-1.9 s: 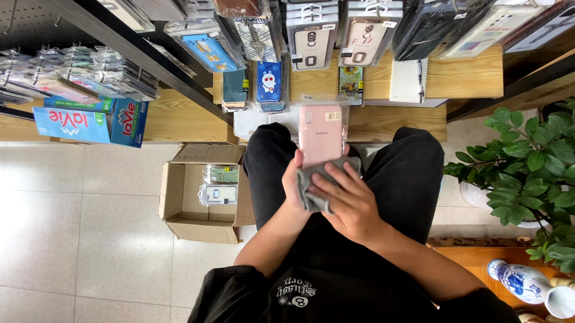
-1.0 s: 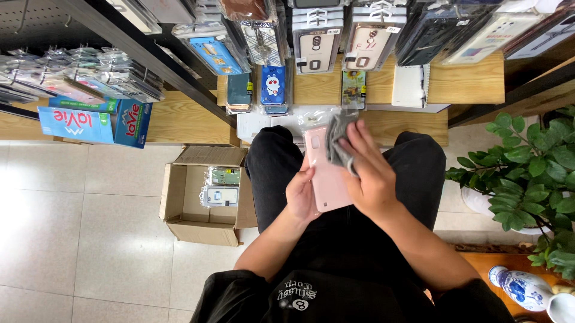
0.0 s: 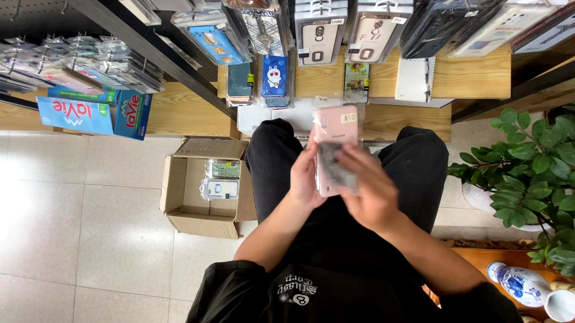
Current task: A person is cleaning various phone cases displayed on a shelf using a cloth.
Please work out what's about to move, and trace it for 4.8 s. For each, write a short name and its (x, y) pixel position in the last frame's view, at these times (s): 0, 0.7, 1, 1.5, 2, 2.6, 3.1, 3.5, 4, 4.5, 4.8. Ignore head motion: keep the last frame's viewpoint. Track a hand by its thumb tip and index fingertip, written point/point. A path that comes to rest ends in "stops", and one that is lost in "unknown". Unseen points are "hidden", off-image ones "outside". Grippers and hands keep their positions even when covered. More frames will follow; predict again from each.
pink phone case in clear wrapper: (337, 149) (325, 155) (344, 168) (340, 191) (345, 183) (339, 194) (335, 194) (327, 186) (314, 173) (307, 159) (307, 158)
grey cleaning cloth: (337, 166) (368, 183) (334, 169) (340, 164) (382, 142) (343, 167) (365, 152) (349, 147) (339, 180) (343, 207) (381, 179)
left hand: (313, 141)/(327, 122) (323, 165)/(308, 115) (354, 191)/(341, 131) (339, 211)/(352, 171) (337, 199)/(343, 147) (341, 209)/(353, 177) (338, 200)/(345, 159) (314, 185)/(329, 139) (300, 168)/(317, 121) (296, 154)/(307, 99) (296, 163)/(299, 105)
right hand: (348, 180)/(348, 159) (365, 185)/(370, 195) (340, 192)/(341, 161) (339, 181)/(332, 155) (387, 140)/(382, 154) (342, 184)/(336, 161) (368, 152)/(359, 142) (351, 161)/(348, 143) (338, 197)/(335, 178) (347, 219)/(339, 204) (381, 183)/(381, 194)

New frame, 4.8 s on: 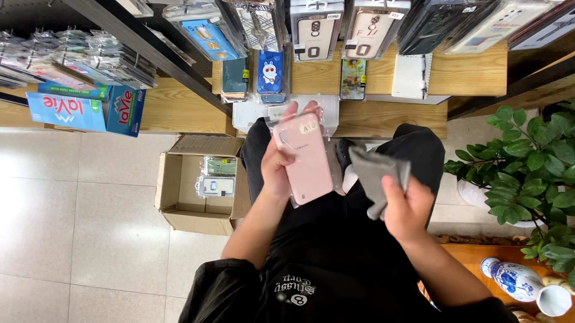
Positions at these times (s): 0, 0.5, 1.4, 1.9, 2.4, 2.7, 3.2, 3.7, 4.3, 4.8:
pink phone case in clear wrapper: (304, 157) (326, 179) (292, 145) (302, 129) (317, 151) (333, 148) (339, 147) (336, 161) (333, 150) (331, 167)
grey cleaning cloth: (377, 178) (347, 139) (336, 176) (350, 178) (317, 187) (335, 165) (325, 170) (345, 148) (321, 185) (323, 162)
left hand: (293, 162)/(295, 103) (328, 196)/(329, 139) (282, 148)/(269, 97) (288, 129)/(276, 107) (306, 140)/(317, 128) (291, 149)/(326, 124) (288, 145)/(320, 141) (293, 164)/(326, 138) (296, 174)/(314, 122) (303, 197)/(315, 140)
right hand: (378, 181)/(377, 193) (347, 153)/(347, 136) (334, 186)/(335, 172) (360, 176)/(356, 187) (319, 208)/(311, 186) (326, 188)/(323, 164) (313, 195)/(303, 169) (328, 165)/(327, 140) (319, 207)/(312, 178) (326, 189)/(316, 158)

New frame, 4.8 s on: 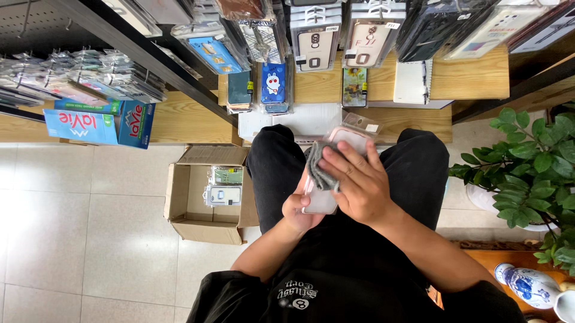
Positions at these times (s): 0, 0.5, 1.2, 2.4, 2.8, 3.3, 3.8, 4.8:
pink phone case in clear wrapper: (334, 170) (332, 179) (346, 190) (344, 196) (333, 187) (335, 191) (337, 208) (309, 180)
grey cleaning cloth: (325, 165) (364, 137) (357, 179) (348, 152) (385, 141) (334, 182) (341, 173) (323, 221)
left hand: (307, 201)/(317, 145) (305, 218)/(321, 156) (320, 227)/(336, 151) (342, 207)/(346, 148) (333, 198)/(324, 131) (301, 186)/(324, 141) (340, 234)/(345, 169) (294, 179)/(288, 125)
right hand: (329, 192)/(318, 162) (362, 153)/(361, 133) (348, 209)/(330, 182) (348, 168)/(342, 143) (392, 145)/(385, 140) (326, 209)/(316, 182) (337, 192)/(333, 158) (330, 234)/(315, 219)

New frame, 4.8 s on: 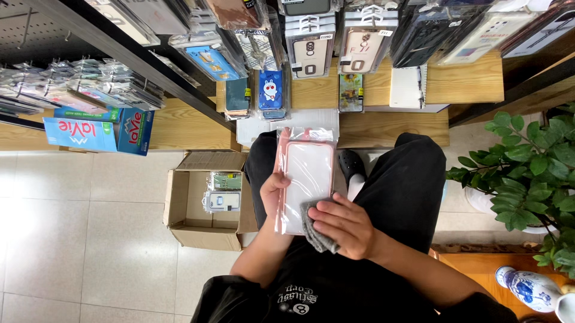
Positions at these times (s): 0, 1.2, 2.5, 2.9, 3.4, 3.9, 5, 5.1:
pink phone case in clear wrapper: (306, 186) (320, 194) (333, 206) (329, 204) (333, 208) (337, 205) (333, 190) (334, 184)
grey cleaning cloth: (321, 226) (336, 201) (349, 153) (333, 172) (338, 159) (357, 140) (338, 150) (333, 154)
left hand: (291, 185)/(285, 131) (303, 183)/(306, 131) (339, 216)/(333, 155) (330, 207)/(321, 146) (332, 217)/(344, 165) (326, 218)/(329, 158) (318, 179)/(343, 159) (317, 173)/(348, 168)
right hand: (327, 239)/(313, 225) (345, 224)/(327, 200) (353, 158)/(348, 137) (343, 176)/(346, 154) (338, 170)/(333, 147) (363, 145)/(355, 146) (342, 159)/(348, 138) (325, 169)/(322, 146)

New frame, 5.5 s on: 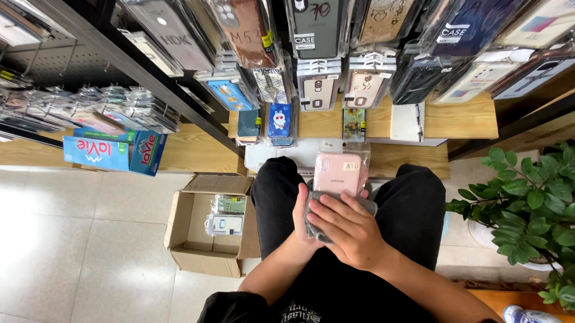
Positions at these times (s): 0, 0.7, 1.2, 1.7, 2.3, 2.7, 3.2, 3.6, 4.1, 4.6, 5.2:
pink phone case in clear wrapper: (336, 190) (325, 190) (338, 214) (333, 194) (322, 186) (320, 173) (354, 146) (354, 120) stops
grey cleaning cloth: (334, 214) (365, 228) (346, 192) (332, 226) (328, 237) (347, 222) (357, 186) (358, 147) (360, 149) (348, 188) (340, 189)
left hand: (300, 185)/(341, 181) (300, 189)/(341, 170) (311, 206)/(337, 194) (299, 192)/(339, 188) (307, 189)/(340, 168) (312, 180)/(312, 154) (333, 169)/(329, 160) (338, 183)/(338, 177) (336, 183)/(336, 177) (339, 181)/(337, 182) (326, 184)/(321, 177)
right hand: (323, 231)/(309, 214) (364, 231)/(361, 212) (324, 215)/(315, 194) (298, 239)/(288, 231) (321, 247)/(305, 243) (350, 206)/(340, 206) (359, 165)/(358, 171) (359, 128)/(358, 134) (359, 132)/(361, 138) (356, 173)/(350, 171) (337, 183)/(335, 178)

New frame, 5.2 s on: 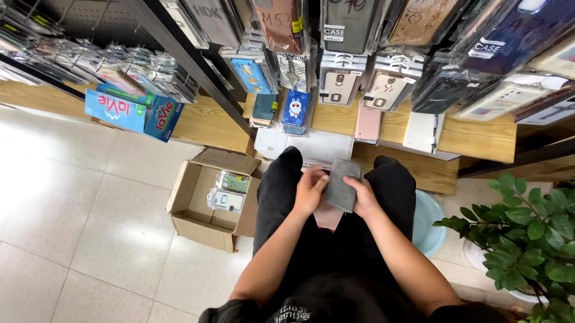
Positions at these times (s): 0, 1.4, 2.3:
grey cleaning cloth: (342, 185) (345, 193) (371, 264)
blue bunny phone case in clear wrapper: (295, 109) (298, 148) (352, 226)
left hand: (330, 177)/(326, 170) (290, 174)/(286, 170) (334, 245)/(344, 219)
right hand: (340, 178)/(340, 173) (344, 186)/(346, 180) (357, 251)/(364, 246)

